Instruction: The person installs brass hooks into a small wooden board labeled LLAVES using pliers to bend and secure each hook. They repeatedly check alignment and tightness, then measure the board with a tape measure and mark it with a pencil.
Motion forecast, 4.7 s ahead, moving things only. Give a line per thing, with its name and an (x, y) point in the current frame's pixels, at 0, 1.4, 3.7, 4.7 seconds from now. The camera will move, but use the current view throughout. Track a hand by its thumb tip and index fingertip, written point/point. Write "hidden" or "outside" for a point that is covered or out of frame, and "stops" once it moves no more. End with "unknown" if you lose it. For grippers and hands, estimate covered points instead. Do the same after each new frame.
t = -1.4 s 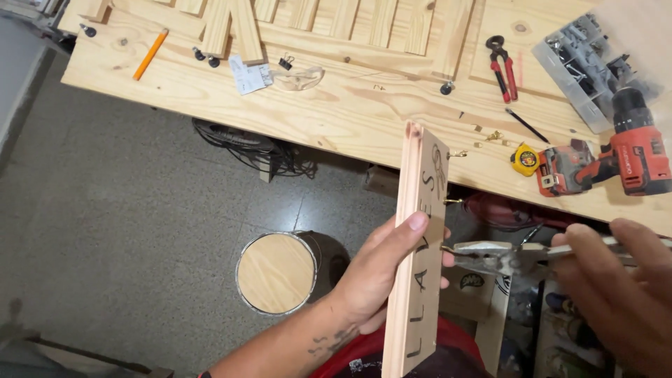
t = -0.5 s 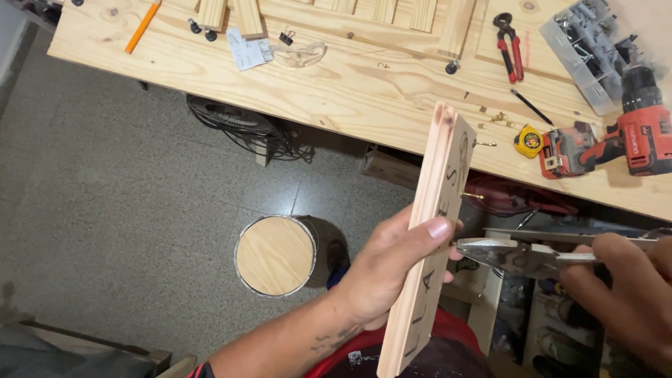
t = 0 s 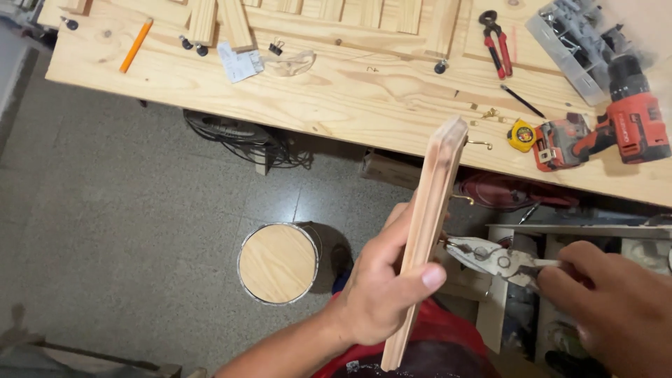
wooden LLAVES board: (425, 236) (442, 192) (353, 187) (362, 102)
silver metal pliers: (514, 265) (479, 263) (475, 239) (445, 153)
brass screw hook: (444, 239) hidden (365, 215) (365, 118)
left hand: (439, 269)/(454, 221) (426, 238)/(451, 148) (356, 165)/(396, 188) (364, 90)/(366, 94)
right hand: (577, 297)/(557, 285) (495, 317)/(467, 309) (472, 276)/(460, 266) (444, 179)/(443, 176)

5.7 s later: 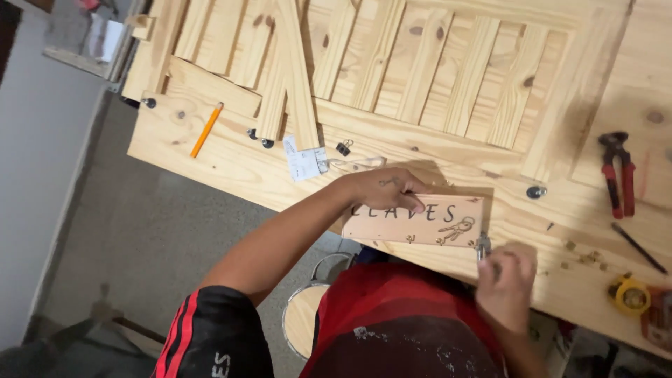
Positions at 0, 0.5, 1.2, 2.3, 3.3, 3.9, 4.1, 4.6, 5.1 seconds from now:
wooden LLAVES board: (414, 220) (441, 228) (453, 213) (453, 216) (410, 260) (488, 234) (529, 250) (539, 282) (491, 296)
brass screw hook: (411, 238) (421, 236) (427, 229) (440, 231) (412, 283) (507, 256) (551, 274) (572, 304) (528, 326)
brass screw hook: (540, 270) (540, 270) (540, 270) (540, 270) (540, 270) (548, 300) (551, 314) (563, 363) outside
left hand: (423, 210)/(427, 210) (436, 218)/(421, 213) (428, 226)/(425, 227) (446, 228)/(434, 227) (369, 241)/(390, 237) (466, 286)/(459, 241) (513, 318)/(492, 258) (536, 374)/(500, 302) outside/(465, 320)
right hand: (487, 261)/(489, 264) (504, 253)/(500, 239) (481, 274)/(500, 261) (476, 275)/(481, 271) (489, 272)/(471, 283) (553, 293)/(544, 280) (557, 285)/(544, 267) (549, 361)/(548, 338) outside

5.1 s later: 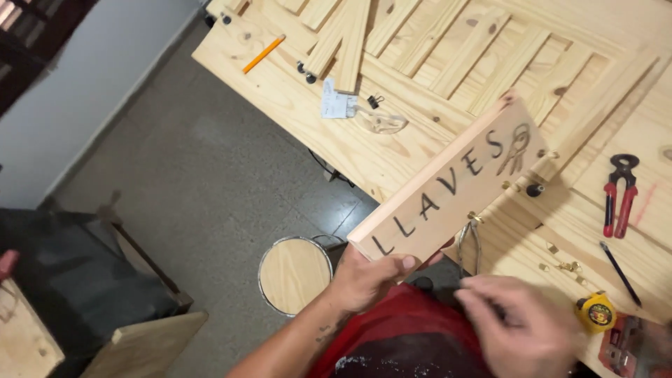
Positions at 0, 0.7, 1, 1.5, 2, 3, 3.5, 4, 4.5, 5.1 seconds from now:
wooden LLAVES board: (452, 186) (402, 195) (382, 197) (376, 233) (365, 218) (364, 253) (365, 273) (367, 270) (374, 246) (372, 246)
brass screw hook: (476, 217) (420, 235) (398, 239) hidden hidden hidden hidden hidden (382, 272) (379, 272)
brass screw hook: (455, 280) (377, 273) (353, 277) hidden hidden hidden hidden hidden (351, 300) (367, 296)
left hand: (416, 259)/(424, 216) (353, 290)/(358, 274) (335, 296)/(338, 276) (308, 334)/(322, 259) (331, 290)/(324, 242) (315, 338)/(319, 275) (292, 367)/(315, 292) (307, 357)/(318, 288) (327, 318)/(328, 267) (323, 312)/(326, 265)
right hand: (457, 290)/(465, 276) (393, 269)/(394, 277) (376, 281)/(364, 279) (395, 299)/(382, 299) (356, 282)/(359, 273) (376, 308)/(376, 326) (377, 327)/(365, 358) (376, 326)/(376, 339) (362, 317)/(361, 303) (367, 309)/(380, 302)

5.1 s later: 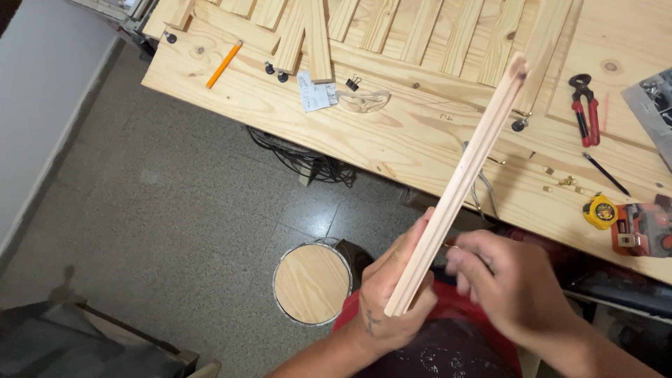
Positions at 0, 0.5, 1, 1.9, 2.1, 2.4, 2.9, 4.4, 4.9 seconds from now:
wooden LLAVES board: (457, 187) (461, 187) (456, 184) (472, 193) (455, 189) (466, 193) (462, 198) (480, 185) (550, 195)
brass screw hook: (474, 208) hidden hidden hidden hidden hidden hidden (503, 211) (506, 209)
brass screw hook: (448, 246) (452, 249) (456, 253) (452, 249) (451, 248) (453, 251) (456, 255) (478, 247) (480, 243)
left hand: (420, 271)/(420, 218) (424, 279)/(422, 223) (425, 280)/(420, 221) (445, 280)/(430, 227) (427, 275)/(422, 220) (431, 279)/(429, 223) (433, 281)/(433, 228) (451, 272)/(459, 238) (480, 285)/(482, 238)
right hand: (450, 260)/(458, 250) (453, 246)/(472, 289) (457, 261)/(463, 243) (462, 250)/(471, 270) (455, 253)/(466, 245) (462, 253)/(464, 266) (458, 264)/(466, 247) (474, 254)/(487, 231) (468, 242)/(467, 267)

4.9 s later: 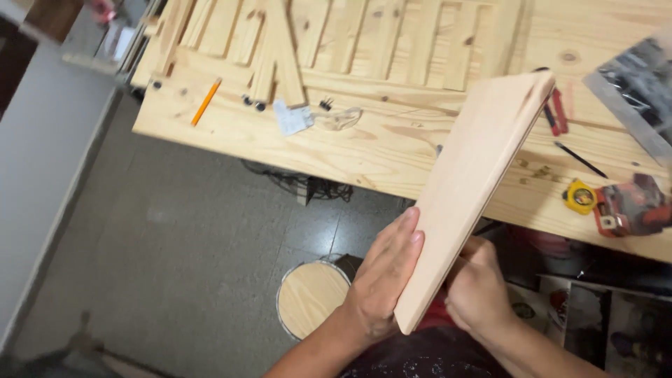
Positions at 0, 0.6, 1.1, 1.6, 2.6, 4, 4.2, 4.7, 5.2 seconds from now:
wooden LLAVES board: (472, 191) (425, 184) (359, 188) (354, 172) (321, 131) (343, 138) (375, 157) (366, 165) (357, 166)
silver metal pliers: (452, 189) (452, 189) (454, 173) (477, 162) (471, 193) (460, 227) (430, 254) (426, 250) (425, 239)
brass screw hook: (454, 207) (457, 204) (386, 195) (381, 181) hidden hidden hidden hidden hidden
brass screw hook: (429, 242) (431, 237) (377, 228) (377, 219) hidden hidden hidden hidden hidden
left hand: (423, 282)/(418, 238) (410, 252)/(411, 217) (364, 244)/(364, 228) (360, 240)/(359, 231) (322, 262)/(289, 216) (305, 260)/(295, 209) (306, 271)/(307, 220) (322, 266)/(313, 212) (341, 243)/(322, 202)
right hand: (428, 243)/(431, 267) (431, 251)/(438, 225) (455, 213)/(467, 193) (485, 198)/(475, 193) (521, 216)/(474, 187) (466, 256)/(474, 247) (450, 264)/(479, 296) (453, 315)/(434, 257) (459, 270)/(429, 234)

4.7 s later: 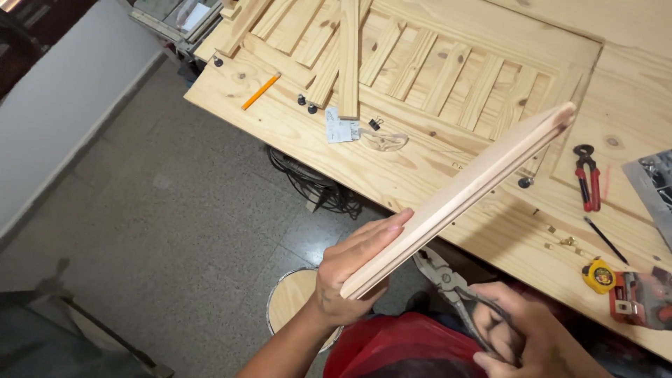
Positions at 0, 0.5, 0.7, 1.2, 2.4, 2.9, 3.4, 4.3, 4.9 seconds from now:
wooden LLAVES board: (462, 197) (443, 195) (467, 200) (499, 220) (503, 219) (502, 216) (499, 214) (443, 159) (471, 186)
silver metal pliers: (455, 290) (458, 279) (458, 293) (448, 302) (443, 294) (445, 289) (444, 291) (474, 286) (437, 289)
brass screw hook: hidden hidden hidden hidden (477, 239) (479, 237) (475, 236) (445, 189) (466, 218)
brass screw hook: hidden hidden hidden hidden (432, 248) (433, 244) (432, 242) (407, 198) (418, 224)
left hand: (394, 281)/(394, 228) (403, 263)/(401, 220) (405, 266)/(413, 228) (414, 270)/(430, 232) (415, 249)/(442, 220) (414, 247)/(437, 219) (410, 246)/(432, 217) (386, 194)/(395, 172) (404, 210)/(416, 184)
right hand: (475, 360)/(465, 298) (490, 318)/(468, 275) (456, 314)/(443, 319) (446, 341)/(428, 352) (441, 335)/(431, 349) (445, 336)/(438, 349) (441, 333)/(438, 347) (472, 330)/(450, 301) (445, 334)/(419, 290)

